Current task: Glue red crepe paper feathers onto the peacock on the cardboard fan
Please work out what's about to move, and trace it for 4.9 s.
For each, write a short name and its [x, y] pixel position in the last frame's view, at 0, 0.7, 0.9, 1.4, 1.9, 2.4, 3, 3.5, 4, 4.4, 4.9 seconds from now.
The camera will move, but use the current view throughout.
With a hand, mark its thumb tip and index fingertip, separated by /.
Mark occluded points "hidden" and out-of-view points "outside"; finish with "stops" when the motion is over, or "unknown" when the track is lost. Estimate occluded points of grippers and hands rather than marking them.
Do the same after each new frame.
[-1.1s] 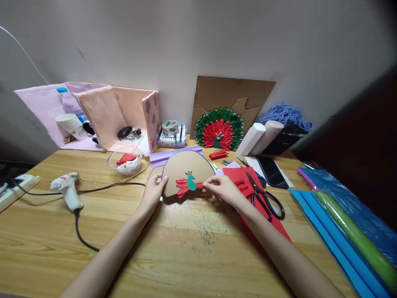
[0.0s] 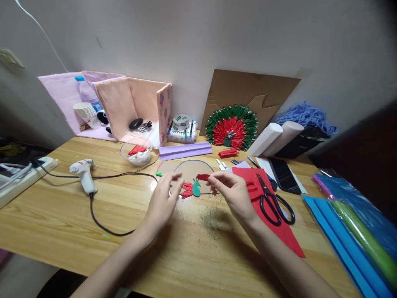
red crepe paper feather: [203, 177] [110, 191] [65, 205] [36, 215] [22, 211] [9, 221] [6, 223] [14, 218] [37, 208] [78, 190] [177, 164]
white hot glue gun: [84, 173] [84, 173] [84, 173] [87, 170] [80, 179] [74, 187] [71, 188] [79, 176] [91, 170] stops
left hand: [183, 182]/[183, 175] [111, 195]/[114, 194] [70, 205]/[74, 205] [33, 222]/[39, 220] [31, 216]/[22, 212] [20, 222]/[13, 219] [18, 223]/[11, 223] [16, 223]/[18, 223] [30, 215]/[36, 213] [79, 193]/[85, 192] [175, 172]/[176, 167]
right hand: [209, 179]/[208, 179] [120, 191]/[123, 191] [98, 186]/[109, 177] [77, 178]/[83, 180] [74, 191]/[72, 197] [65, 203]/[73, 208] [62, 204]/[76, 209] [74, 189]/[73, 195] [85, 179]/[91, 176] [103, 179]/[106, 181] [182, 167]/[182, 168]

